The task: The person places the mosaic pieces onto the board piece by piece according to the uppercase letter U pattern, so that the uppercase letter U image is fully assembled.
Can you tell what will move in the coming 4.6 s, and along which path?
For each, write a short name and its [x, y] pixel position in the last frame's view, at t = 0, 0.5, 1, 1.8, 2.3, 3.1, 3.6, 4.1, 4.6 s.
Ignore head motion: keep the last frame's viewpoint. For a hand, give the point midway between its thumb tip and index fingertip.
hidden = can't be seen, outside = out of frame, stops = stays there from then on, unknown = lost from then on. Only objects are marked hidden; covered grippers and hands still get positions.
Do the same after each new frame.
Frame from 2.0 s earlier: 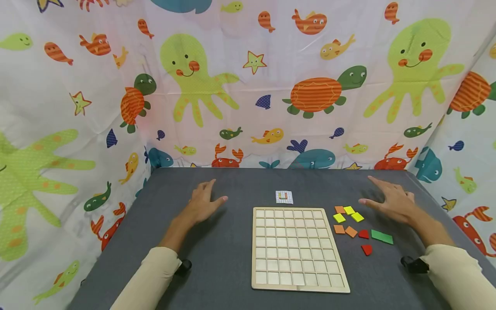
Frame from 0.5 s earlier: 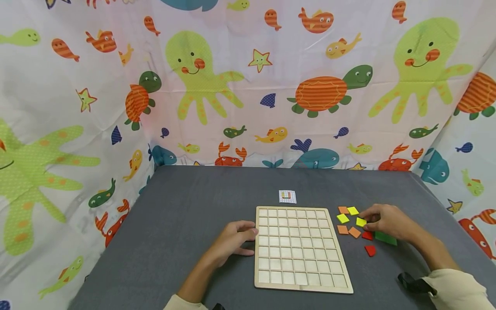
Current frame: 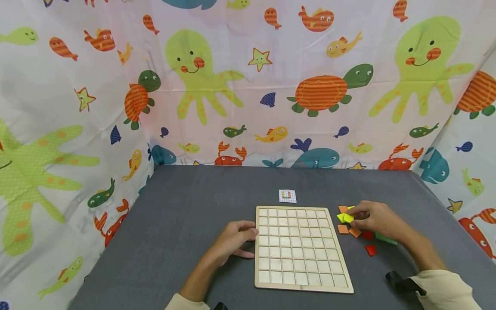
yellow square tile: [348, 219] [326, 218] [305, 216] [284, 217] [277, 219] [272, 220] stops
right hand: [347, 219] [326, 217] [306, 216] [286, 216] [278, 219] [274, 218] [278, 217] [295, 214] [312, 209]

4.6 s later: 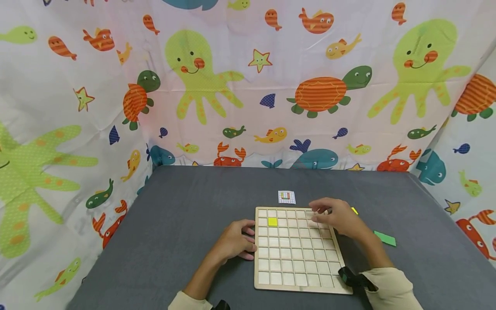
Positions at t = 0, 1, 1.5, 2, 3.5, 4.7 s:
yellow square tile: [342, 219] [342, 219] [342, 219] [344, 219] [315, 213] [279, 226]
right hand: [312, 211] [337, 212] [339, 215] [344, 218] [316, 213] [281, 226]

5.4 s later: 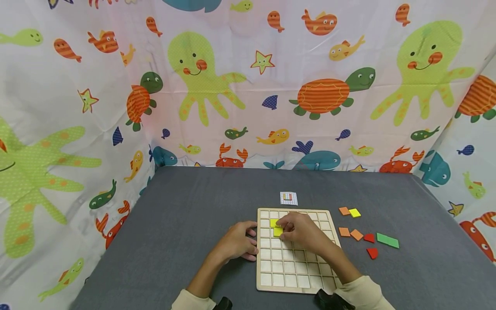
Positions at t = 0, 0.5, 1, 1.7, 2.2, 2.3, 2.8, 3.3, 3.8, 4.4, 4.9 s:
right hand: [280, 230] [279, 231] [281, 228] [302, 214] [323, 208] [327, 208] [345, 210] [352, 212] [354, 215] [355, 217] [348, 214]

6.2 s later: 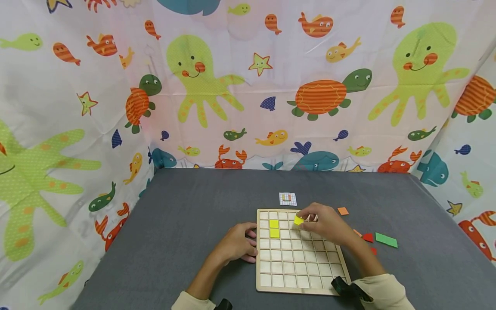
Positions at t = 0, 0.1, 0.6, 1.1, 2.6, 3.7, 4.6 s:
yellow square tile: [298, 220] [295, 222] [281, 233] [277, 241] stops
right hand: [299, 220] [295, 222] [282, 232] [278, 240] [278, 240] [296, 226] [318, 219]

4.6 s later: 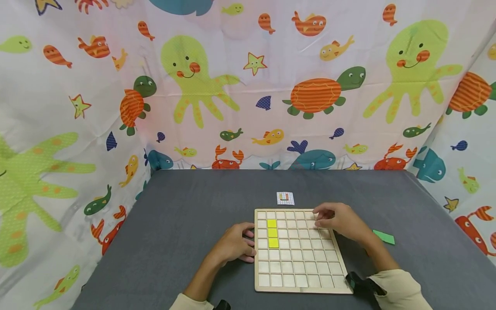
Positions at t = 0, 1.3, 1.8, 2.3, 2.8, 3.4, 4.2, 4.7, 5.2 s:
red quarter-circle tile: [365, 235] [365, 235] [365, 235] [364, 233] [359, 233] [327, 236] [292, 244] [278, 251] [275, 254]
right hand: [315, 217] [362, 234] [362, 233] [363, 232] [357, 233] [326, 237] [293, 243] [278, 250] [277, 253]

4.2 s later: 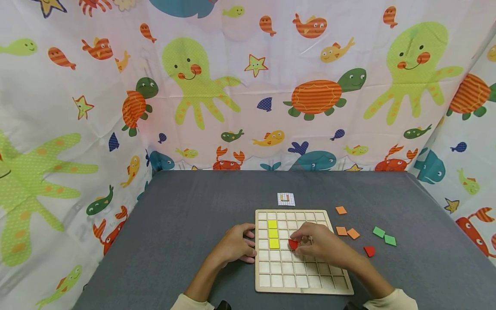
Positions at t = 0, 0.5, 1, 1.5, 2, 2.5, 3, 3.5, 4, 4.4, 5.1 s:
red quarter-circle tile: [293, 245] [279, 251] [276, 254] stops
right hand: [293, 244] [279, 250] [277, 253] [276, 253] [283, 249] [302, 245] [316, 244] [333, 239] [359, 233] [372, 230] [377, 231]

